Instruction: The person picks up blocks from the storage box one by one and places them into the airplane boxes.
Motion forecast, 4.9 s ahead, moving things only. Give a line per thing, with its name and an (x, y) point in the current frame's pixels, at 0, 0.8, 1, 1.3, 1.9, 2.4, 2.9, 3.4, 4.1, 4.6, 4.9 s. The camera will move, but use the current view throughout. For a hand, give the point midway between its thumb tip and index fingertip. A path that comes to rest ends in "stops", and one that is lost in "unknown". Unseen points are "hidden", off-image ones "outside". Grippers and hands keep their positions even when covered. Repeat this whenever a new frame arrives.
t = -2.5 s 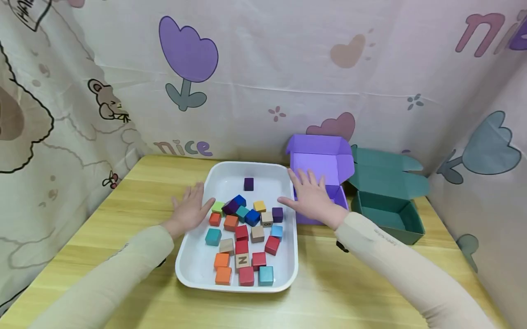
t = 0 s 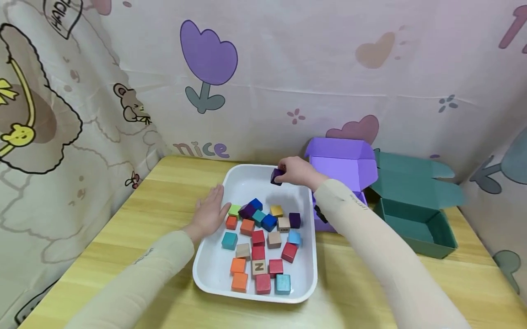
dark purple block: (277, 176) (322, 185) (325, 187) (322, 191) (319, 195) (318, 199) (317, 200) (318, 204) stops
right hand: (272, 177) (319, 187) (321, 189) (319, 193) (315, 197) (313, 204) (313, 203) (315, 193) (258, 175) (242, 204) (238, 213)

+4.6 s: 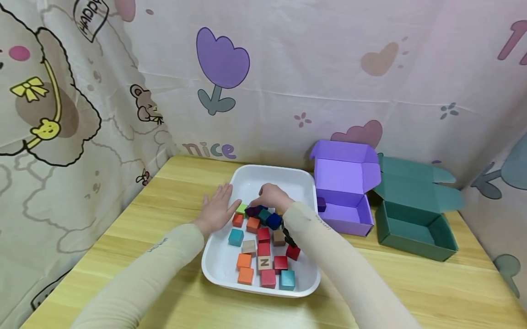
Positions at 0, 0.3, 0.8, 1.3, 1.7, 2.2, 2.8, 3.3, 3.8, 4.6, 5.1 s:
dark purple block: (253, 210) (250, 209) (256, 203) (265, 195) (270, 190) (288, 186) (319, 187) (335, 195) (333, 203) (331, 205) (330, 206)
right hand: (249, 201) (245, 211) (250, 204) (260, 196) (265, 191) (284, 187) (316, 188) (334, 199) (331, 204) (330, 206) (329, 184)

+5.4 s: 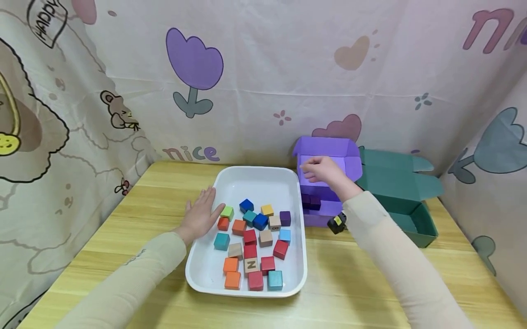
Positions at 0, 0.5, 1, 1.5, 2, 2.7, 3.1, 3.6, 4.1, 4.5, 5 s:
dark blue block: (246, 206) (246, 206) (246, 206) (243, 207) (245, 200) (256, 186) (265, 185) (292, 184) (320, 188) (326, 198) (326, 203)
right hand: (297, 167) (250, 175) (241, 197) (236, 208) (238, 202) (249, 187) (258, 185) (286, 185) (317, 191) (325, 199) (324, 203)

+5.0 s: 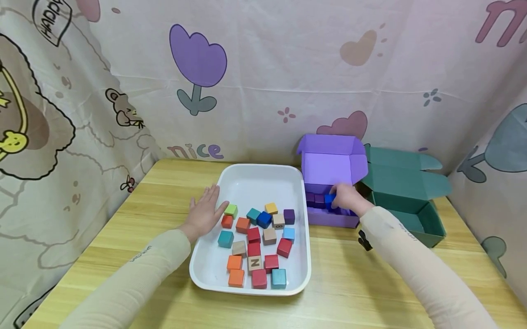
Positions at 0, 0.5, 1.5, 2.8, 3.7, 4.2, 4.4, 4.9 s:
lime green block: (231, 210) (231, 210) (231, 210) (231, 210) (230, 207) (234, 200) (239, 195) (255, 187)
right hand: (328, 201) (329, 203) (328, 183) (230, 196) (226, 209) (228, 203) (232, 197) (249, 187)

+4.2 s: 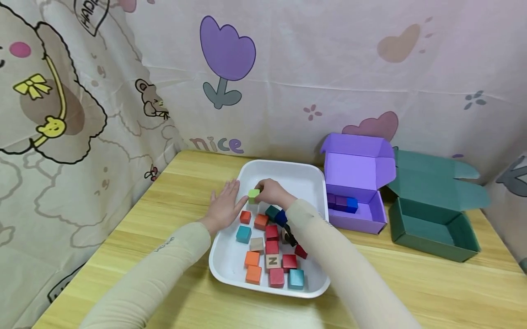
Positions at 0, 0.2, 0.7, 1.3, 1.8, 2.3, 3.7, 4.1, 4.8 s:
lime green block: (254, 196) (260, 191) (277, 184) (305, 182) (346, 189) (366, 201) (362, 207) stops
right hand: (248, 198) (253, 192) (271, 184) (300, 182) (343, 191) (364, 202) (362, 198) (330, 175) (247, 196)

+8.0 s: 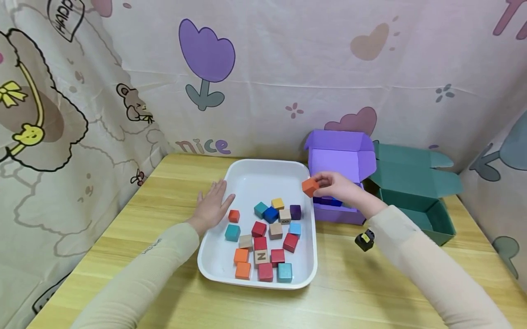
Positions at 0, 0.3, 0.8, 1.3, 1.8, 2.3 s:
orange block: (310, 186) (321, 191) (323, 198) (319, 199) stops
right hand: (307, 189) (317, 194) (319, 201) (316, 204) (313, 203) (314, 175)

